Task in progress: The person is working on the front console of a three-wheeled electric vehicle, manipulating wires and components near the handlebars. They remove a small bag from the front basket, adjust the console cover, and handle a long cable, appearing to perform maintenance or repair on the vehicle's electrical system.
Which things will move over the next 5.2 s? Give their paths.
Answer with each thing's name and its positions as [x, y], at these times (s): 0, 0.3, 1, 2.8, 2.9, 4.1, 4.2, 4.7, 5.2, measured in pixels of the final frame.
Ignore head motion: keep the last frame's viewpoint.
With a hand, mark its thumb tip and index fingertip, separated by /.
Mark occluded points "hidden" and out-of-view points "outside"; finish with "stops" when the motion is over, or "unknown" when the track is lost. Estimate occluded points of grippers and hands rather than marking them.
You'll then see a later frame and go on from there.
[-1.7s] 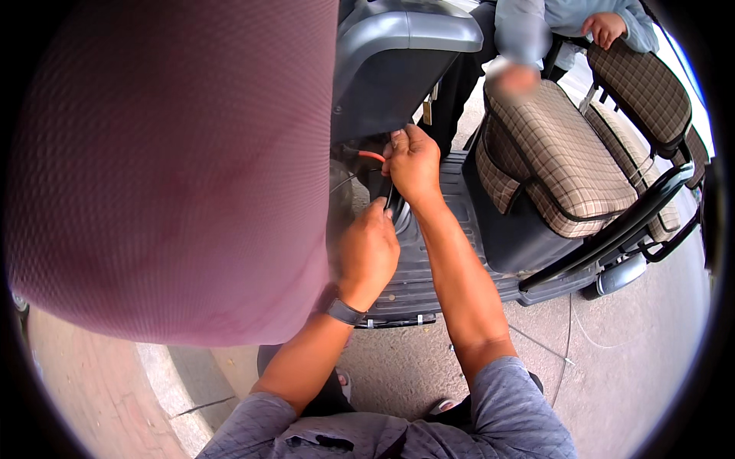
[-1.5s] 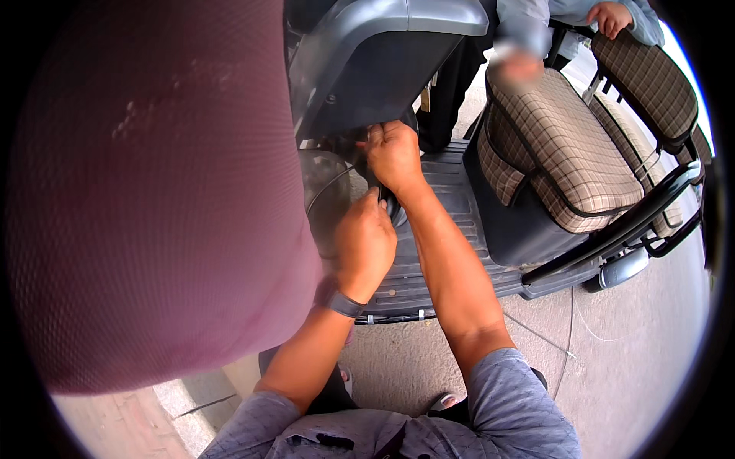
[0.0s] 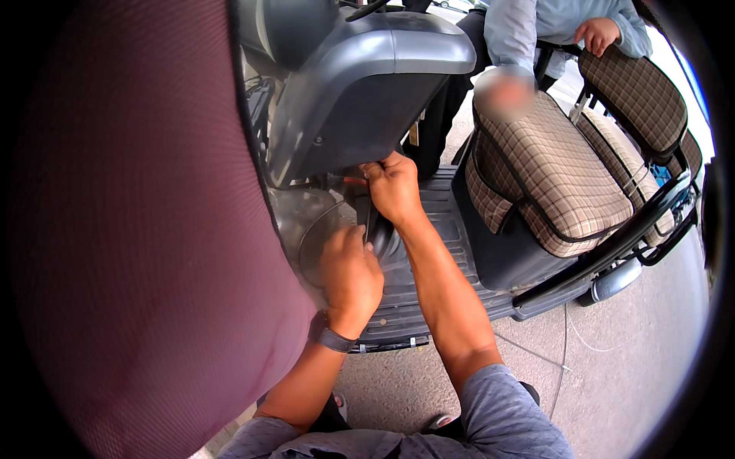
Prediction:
long black cable with metal ends: [369, 216] [367, 215] [371, 233] [527, 346] [526, 346] [517, 360] [514, 361] [493, 349] [524, 355]
left hand: [367, 248]/[362, 229] [371, 250]/[362, 228] [386, 291]/[388, 272] [315, 95]/[297, 83] [318, 98]/[304, 87] [351, 149]/[350, 152] [345, 151]/[343, 153] [356, 158]/[353, 162] [358, 161]/[357, 157]
right hand: [365, 158]/[357, 157] [358, 163]/[351, 164] [376, 252]/[380, 249] [496, 345]/[495, 340] [497, 346]/[496, 341] [527, 396]/[527, 392] [517, 385]/[516, 381] [475, 354]/[475, 354] [521, 370]/[521, 369]

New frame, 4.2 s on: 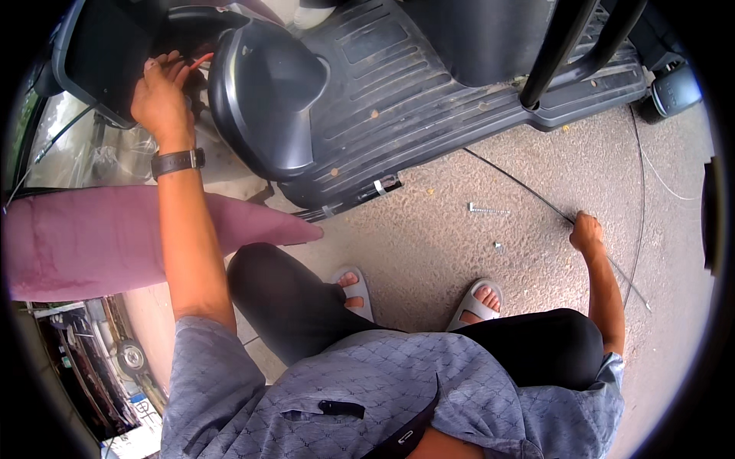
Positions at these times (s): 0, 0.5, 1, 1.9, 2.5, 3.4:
long black cable with metal ends: [540, 197] [509, 178] [558, 188] [484, 157] [508, 168] [538, 151]
left hand: [151, 62]/[165, 57] [191, 45]/[203, 45] [193, 46]/[200, 41] [218, 39]/[221, 42] [220, 35]/[224, 43] [217, 45]/[218, 46]
right hand: [581, 230]/[580, 224] [512, 187]/[515, 187] [582, 208]/[583, 206] [514, 170]/[517, 169] [509, 142]/[512, 148] [533, 147]/[535, 151]

